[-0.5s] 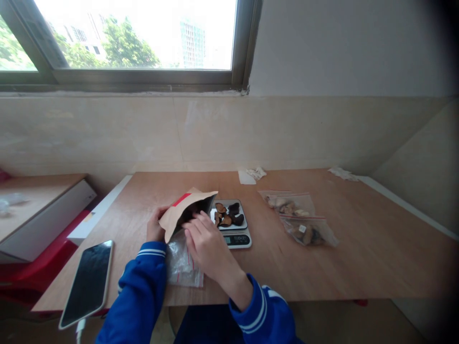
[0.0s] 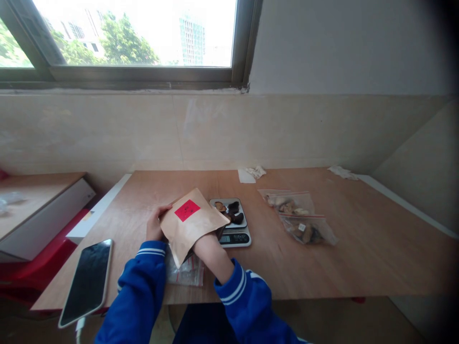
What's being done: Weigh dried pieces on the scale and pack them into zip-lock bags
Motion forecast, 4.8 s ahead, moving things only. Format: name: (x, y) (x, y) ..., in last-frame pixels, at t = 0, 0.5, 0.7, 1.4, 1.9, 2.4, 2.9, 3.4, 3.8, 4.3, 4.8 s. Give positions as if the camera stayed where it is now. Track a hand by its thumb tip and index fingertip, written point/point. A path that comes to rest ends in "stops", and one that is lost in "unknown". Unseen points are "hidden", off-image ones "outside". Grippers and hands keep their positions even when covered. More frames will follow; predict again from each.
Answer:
brown paper pouch: (191, 223) (189, 219) (188, 218) (167, 185) stops
curled tan and dark dried peel: (227, 219) (227, 219) (227, 219) (227, 219) (227, 219) (227, 219) (227, 219) (226, 220) (228, 219) (278, 238) (288, 244)
dark dried peel strip: hidden hidden (203, 232) (233, 202) (228, 201) stops
left hand: (175, 217)/(171, 209) (174, 217)/(172, 209) (174, 216)/(172, 209) (169, 212)/(163, 209) (169, 211)/(160, 204) (168, 211)/(154, 204) (164, 212)/(146, 207) (158, 216)/(144, 214) (159, 215)/(146, 213) (158, 215)/(148, 213) (158, 215)/(154, 214)

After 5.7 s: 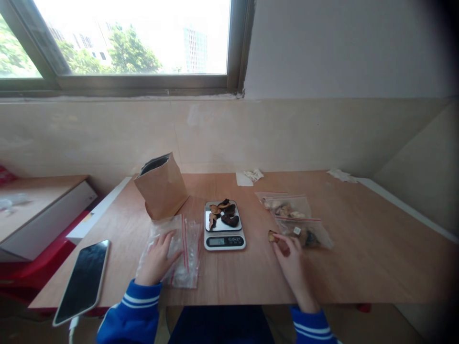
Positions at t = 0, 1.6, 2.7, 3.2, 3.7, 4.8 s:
clear zip-lock bag with red seal: (171, 248) (191, 224) (192, 225) (190, 227) stops
curled tan and dark dried peel: (273, 236) (263, 219) stops
dark rounded dried peel: (231, 221) (231, 221) (221, 203) (190, 226) (190, 226) hidden
bunch of tan dried peels: (214, 215) (214, 215) (214, 215) (214, 215) (216, 216) (188, 227)
left hand: (182, 247)/(179, 233) (166, 218)/(173, 221) (173, 220)/(176, 220) (172, 220)/(175, 219) stops
right hand: (275, 241)/(274, 235) (236, 209)/(229, 213) (221, 202)/(216, 204) (214, 208)/(210, 202) (214, 220)/(210, 212) (229, 212)/(224, 205)

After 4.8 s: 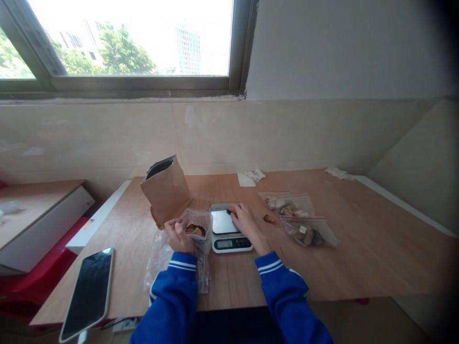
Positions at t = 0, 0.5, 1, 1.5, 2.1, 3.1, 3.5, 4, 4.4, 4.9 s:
clear zip-lock bag with red seal: (195, 230) (195, 230) (202, 230) (217, 233) (235, 248) (232, 251) (235, 253) stops
left hand: (175, 224)/(179, 220) (175, 223)/(179, 222) (173, 233)/(184, 225) (208, 241)/(216, 227) (211, 248)/(212, 239) (210, 233)/(209, 232) (212, 238)/(213, 232) (210, 239)/(208, 238) stops
right hand: (234, 213)/(229, 206) (204, 212)/(202, 203) (216, 230)/(213, 225) (243, 229)/(241, 237) (263, 225)/(262, 227) (258, 238)/(250, 237) (261, 241)/(253, 242) (263, 237)/(253, 241) (269, 239)/(255, 245) (262, 240)/(256, 240)

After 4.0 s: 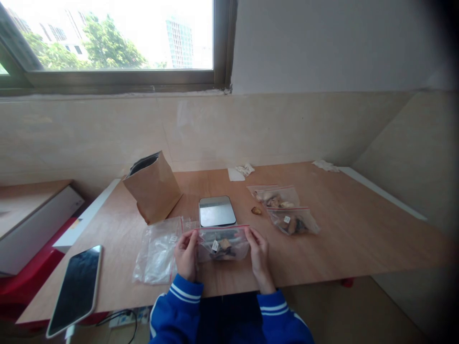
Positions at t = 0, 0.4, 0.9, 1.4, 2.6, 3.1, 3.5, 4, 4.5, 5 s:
left hand: (197, 233)/(196, 232) (196, 234)/(196, 231) (197, 236)/(196, 235) (197, 235)/(196, 232) (201, 236)/(201, 236) (205, 239)/(202, 236) (204, 238)/(203, 236) (204, 239)/(202, 235) (207, 238)/(206, 234) (206, 238)/(205, 238)
right hand: (248, 229)/(239, 233) (254, 230)/(241, 237) (247, 232)/(242, 232) (249, 231)/(241, 233) (244, 233)/(241, 232) (244, 233)/(241, 234) (243, 234)/(240, 234) (242, 233)/(238, 235) (235, 234)/(234, 232) (236, 235)/(235, 234)

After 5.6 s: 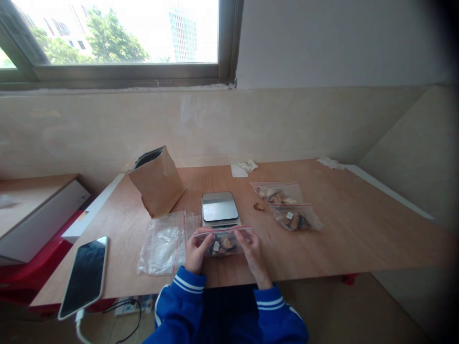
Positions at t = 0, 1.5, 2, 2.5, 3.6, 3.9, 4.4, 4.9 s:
clear zip-lock bag with red seal: (224, 243) (223, 244) (224, 244) (223, 246) (221, 247) (222, 248) (229, 246) (299, 242)
left hand: (212, 234)/(212, 233) (215, 235)/(214, 235) (220, 240)/(219, 238) (218, 239)/(217, 241) (218, 240)/(217, 240) (218, 239)/(216, 240) (209, 228)/(224, 234) (163, 210)/(125, 205)
right hand: (236, 231)/(233, 230) (230, 234)/(230, 233) (230, 235)/(227, 235) (226, 237)/(225, 238) (221, 238)/(222, 239) (225, 237)/(227, 244) (249, 227)/(239, 232) (316, 216)/(338, 214)

